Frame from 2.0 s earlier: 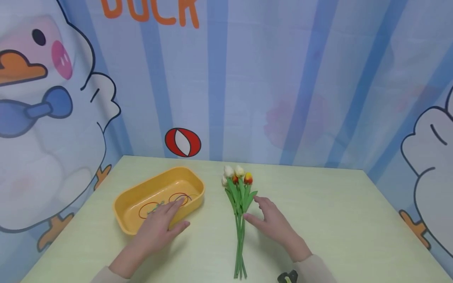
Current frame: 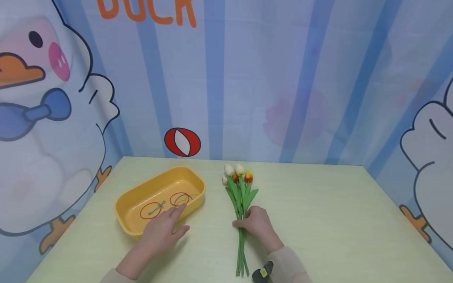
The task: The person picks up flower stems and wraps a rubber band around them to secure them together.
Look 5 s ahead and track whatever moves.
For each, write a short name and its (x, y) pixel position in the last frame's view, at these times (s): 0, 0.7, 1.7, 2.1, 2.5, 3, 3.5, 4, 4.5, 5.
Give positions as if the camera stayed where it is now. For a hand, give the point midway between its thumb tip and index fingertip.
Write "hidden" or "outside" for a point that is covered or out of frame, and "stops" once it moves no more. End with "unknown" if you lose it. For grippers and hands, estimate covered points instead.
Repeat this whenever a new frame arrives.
bunch of tulips: (241, 208) (242, 207) (244, 199) (241, 190) (240, 183) (244, 180) (244, 181) (246, 182) (247, 180) (256, 185)
left hand: (190, 210) (187, 210) (195, 200) (218, 199) (237, 202) (242, 201) (245, 203) (244, 203) (244, 203) (249, 209)
right hand: (238, 216) (241, 217) (241, 210) (237, 201) (235, 196) (237, 194) (238, 196) (239, 196) (246, 188) (249, 195)

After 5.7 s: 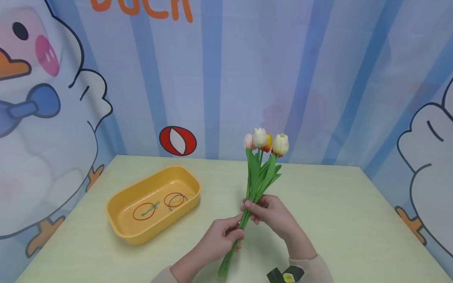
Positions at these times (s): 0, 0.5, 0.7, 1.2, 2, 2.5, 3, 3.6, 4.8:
left hand: (244, 216) (244, 217) (242, 216) (238, 212) (190, 185) (182, 184) (181, 187) (183, 195) (179, 202)

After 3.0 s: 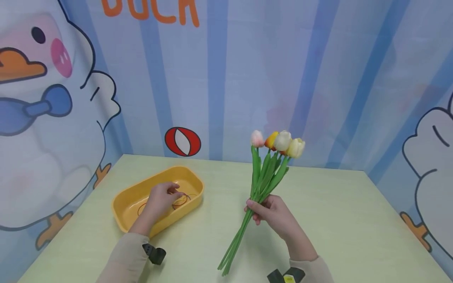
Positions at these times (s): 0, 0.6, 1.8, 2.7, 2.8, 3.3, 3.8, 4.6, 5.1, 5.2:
bunch of tulips: (261, 192) (260, 192) (260, 192) (261, 192) (262, 192) (265, 190) (271, 186) (292, 179) (304, 177) (305, 177)
red rubber band: (180, 199) (180, 199) (178, 200) (182, 199) (183, 198) (178, 194) (187, 184) (220, 208) (230, 227) (234, 228)
left hand: (184, 187) (186, 195) (182, 201) (182, 197) (182, 196) (180, 188) (185, 178) (214, 198) (223, 214) (225, 216)
right hand: (244, 199) (244, 200) (244, 201) (244, 200) (244, 200) (247, 198) (252, 195) (270, 186) (281, 182) (281, 182)

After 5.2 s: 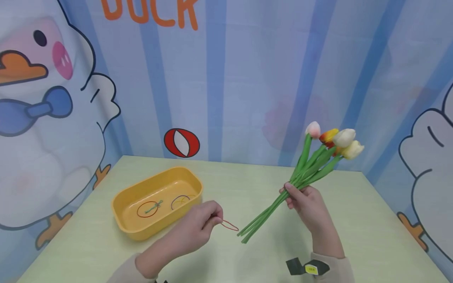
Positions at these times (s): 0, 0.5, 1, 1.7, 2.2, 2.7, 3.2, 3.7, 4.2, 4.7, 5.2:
bunch of tulips: (302, 177) (304, 176) (308, 176) (312, 175) (309, 176) (309, 175) (297, 178) (281, 184) (266, 190) (252, 195) (244, 200)
red rubber band: (229, 226) (234, 230) (236, 231) (235, 239) (240, 235) (240, 231) (240, 230) (243, 225) (236, 226) (234, 225) (230, 218)
left hand: (222, 215) (227, 221) (227, 222) (230, 225) (232, 222) (233, 218) (236, 214) (238, 209) (236, 205) (237, 200) (232, 192)
right hand: (278, 182) (282, 182) (285, 182) (290, 182) (287, 182) (288, 183) (278, 186) (264, 191) (250, 198) (240, 205) (233, 211)

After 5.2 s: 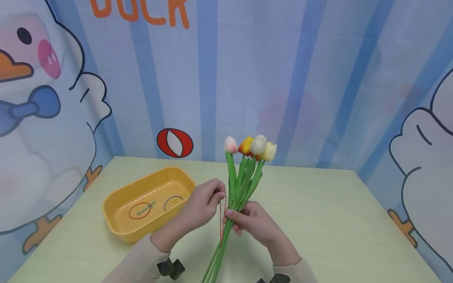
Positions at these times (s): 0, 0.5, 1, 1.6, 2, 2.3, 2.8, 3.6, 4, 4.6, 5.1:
bunch of tulips: (236, 200) (230, 204) (229, 204) (251, 191) (269, 182) (279, 178) (285, 183) (281, 182) (271, 180) (264, 190) (274, 185)
red rubber band: (222, 218) (215, 212) (212, 208) (225, 210) (238, 207) (249, 201) (256, 207) (253, 201) (252, 200) (239, 214) (246, 212)
left hand: (225, 192) (215, 181) (210, 176) (218, 190) (228, 200) (243, 208) (256, 214) (258, 214) (248, 202) (222, 200) (220, 202)
right hand: (226, 211) (221, 216) (219, 217) (238, 201) (254, 188) (262, 181) (266, 177) (258, 180) (251, 185) (249, 197) (263, 194)

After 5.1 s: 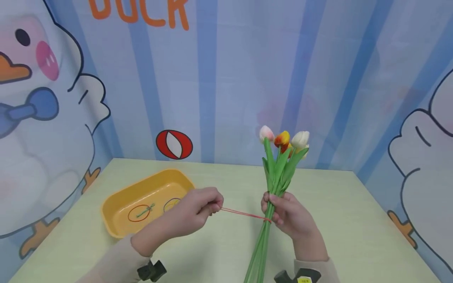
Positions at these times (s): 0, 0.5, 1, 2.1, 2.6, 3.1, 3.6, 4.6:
bunch of tulips: (275, 187) (284, 181) (293, 183) (275, 180) (276, 183) (269, 188) (272, 184) (281, 181)
red rubber band: (246, 215) (253, 204) (262, 200) (251, 203) (242, 214) (245, 224) (250, 223) (256, 218)
left hand: (220, 205) (236, 207) (255, 208) (248, 208) (230, 214) (224, 221) (225, 224) (236, 236)
right hand: (263, 196) (273, 182) (278, 177) (255, 184) (256, 192) (258, 198) (263, 192) (272, 180)

